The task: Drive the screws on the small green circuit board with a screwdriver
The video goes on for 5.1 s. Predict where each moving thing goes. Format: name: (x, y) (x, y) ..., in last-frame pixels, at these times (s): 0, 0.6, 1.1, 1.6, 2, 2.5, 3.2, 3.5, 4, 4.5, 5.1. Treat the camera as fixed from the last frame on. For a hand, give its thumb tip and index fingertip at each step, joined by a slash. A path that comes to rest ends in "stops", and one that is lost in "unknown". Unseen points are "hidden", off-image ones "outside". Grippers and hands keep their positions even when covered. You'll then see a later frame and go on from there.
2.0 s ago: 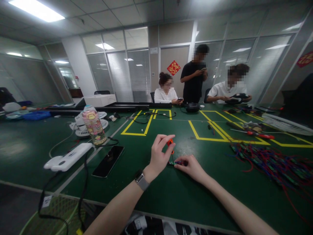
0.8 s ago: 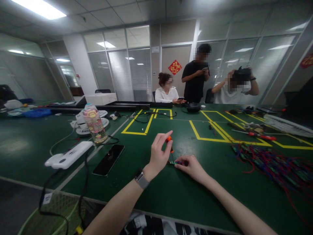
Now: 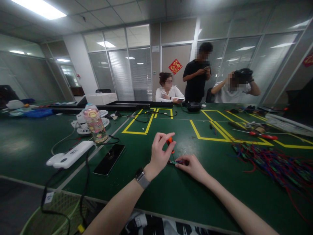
left hand: (173, 142)/(174, 133) (170, 141)/(174, 132) (168, 140)/(171, 129) (171, 140)/(173, 130) (172, 141)/(172, 130) (173, 141)/(173, 135) (171, 141)/(174, 133) (166, 139)/(172, 132) (169, 139)/(173, 131) (170, 140)/(173, 132) (168, 140)/(173, 132)

